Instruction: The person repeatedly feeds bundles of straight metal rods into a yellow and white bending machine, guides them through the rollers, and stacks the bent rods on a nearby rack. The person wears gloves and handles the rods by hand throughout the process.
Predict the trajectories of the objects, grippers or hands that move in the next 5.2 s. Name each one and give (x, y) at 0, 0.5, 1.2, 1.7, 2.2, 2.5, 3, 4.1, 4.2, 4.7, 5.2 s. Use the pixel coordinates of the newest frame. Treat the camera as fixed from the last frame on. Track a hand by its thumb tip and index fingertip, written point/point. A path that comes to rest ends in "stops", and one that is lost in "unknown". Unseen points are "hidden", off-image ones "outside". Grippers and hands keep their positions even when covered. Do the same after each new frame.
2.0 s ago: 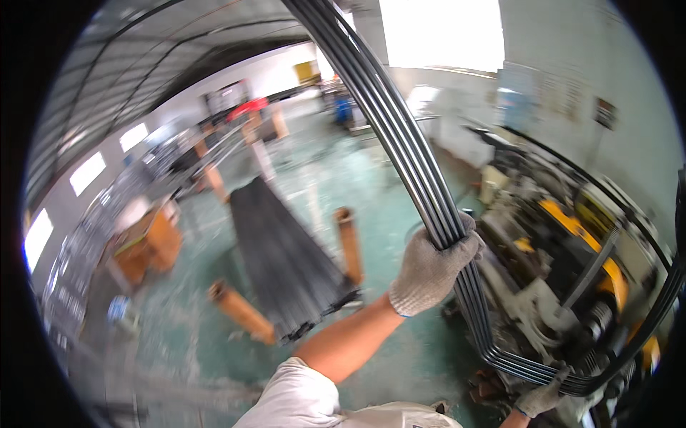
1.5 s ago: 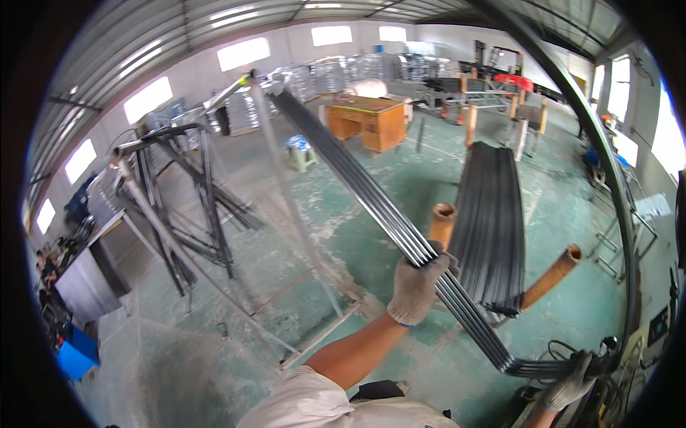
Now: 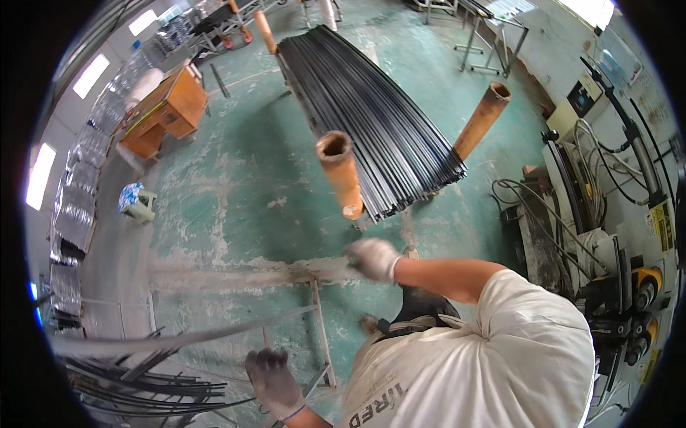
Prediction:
bundle of dark metal rods: hidden hidden (383, 137) (411, 141) (443, 203) (516, 229) (604, 259) (613, 278) (614, 279) (606, 280) (606, 273)
left hand: (250, 368)/(249, 355) (316, 135)/(310, 135) (333, 126)/(329, 124) (409, 159)/(406, 159) (421, 156)/(429, 163) (476, 115)/(481, 120) (609, 145)/(609, 150) (609, 186)/(611, 194) (604, 176)/(606, 182) (613, 203)/(614, 211) (611, 197)/(612, 203)
right hand: (353, 267)/(348, 257) (415, 181)/(428, 170) (413, 185)/(415, 185) (455, 214)/(461, 227) (500, 326)/(506, 329) (546, 377)/(549, 377) (587, 339)/(588, 337) (613, 338)/(610, 336) (615, 340)/(612, 336) (605, 347)/(603, 344) (586, 347)/(580, 345)

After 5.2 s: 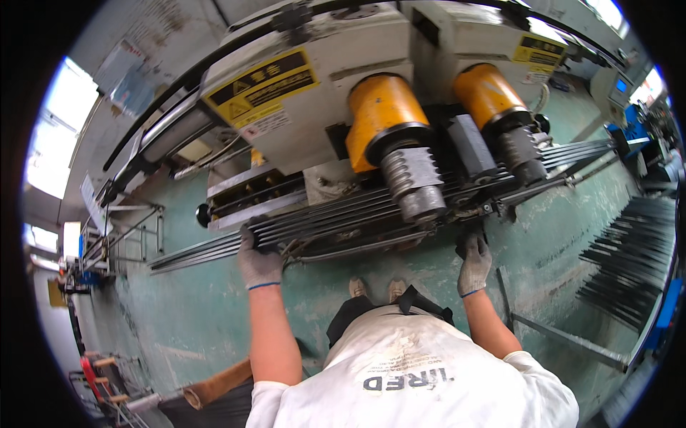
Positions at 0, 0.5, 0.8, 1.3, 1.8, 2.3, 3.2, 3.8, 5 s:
bundle of dark metal rods: (364, 210) (332, 211) (312, 217) (345, 213) (379, 228) (373, 238) (359, 189) (339, 176) (341, 117)
left hand: (243, 227)/(252, 218) (192, 249)/(200, 237) (157, 261)/(161, 255) (155, 262)/(158, 252) (162, 285)/(172, 272) (261, 258)/(270, 251) (212, 251)/(228, 230) (158, 180)/(158, 175) outside
right hand: (475, 236)/(469, 234) (441, 254)/(439, 254) (419, 277)/(418, 279) (421, 285)/(420, 287) (417, 267)/(419, 270) (438, 255)/(441, 259) (483, 193)/(479, 184) (488, 169)/(482, 162) (470, 150)/(475, 137)

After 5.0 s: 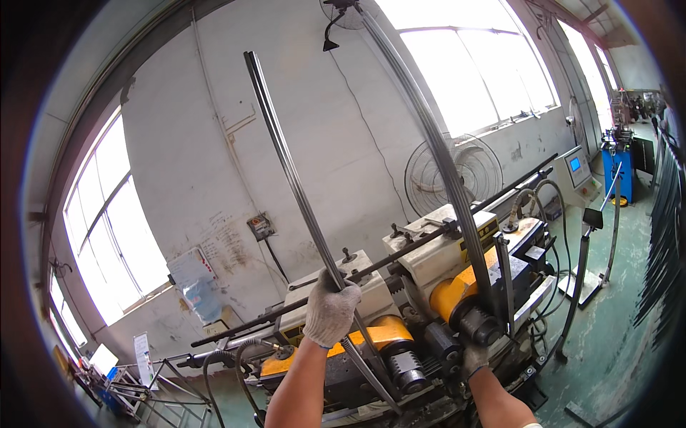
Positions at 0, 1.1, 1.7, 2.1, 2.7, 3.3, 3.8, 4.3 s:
bundle of dark metal rods: (370, 348) (363, 349) (362, 363) (434, 371) (433, 373) outside hidden hidden
left hand: (352, 288)/(347, 280) (351, 285)/(338, 277) (342, 290)/(339, 288) (337, 288)/(329, 285) (326, 302)/(326, 291) outside unknown
right hand: (458, 340)/(462, 329) (459, 335)/(459, 330) (458, 351)/(459, 349) (458, 348)/(461, 342) (456, 347)/(460, 340) (474, 386)/(472, 383) outside unknown

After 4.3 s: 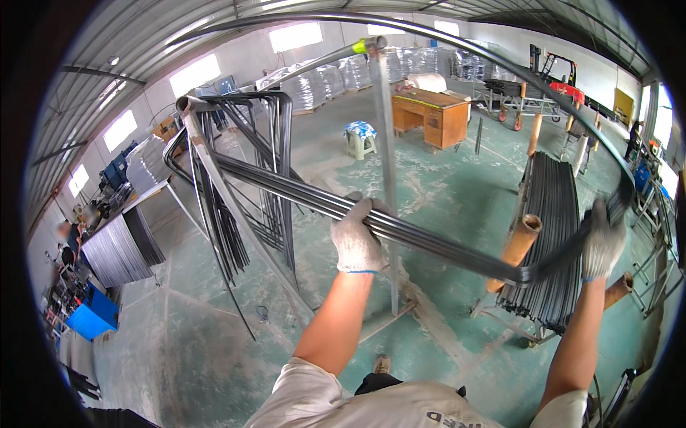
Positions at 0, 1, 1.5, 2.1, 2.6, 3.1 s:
bundle of dark metal rods: (541, 270) (258, 94) (223, 104) (248, 98) hidden hidden
left hand: (366, 203)/(361, 194) (228, 199)/(197, 189) (250, 202)/(233, 200) (247, 210)/(235, 208) (269, 273)/(261, 274) (448, 285)/(444, 283)
right hand: (600, 203)/(598, 205) (220, 103)/(212, 93) (227, 91)/(227, 92) (274, 181)/(280, 170) (487, 299)/(491, 292) (525, 298)/(547, 303)

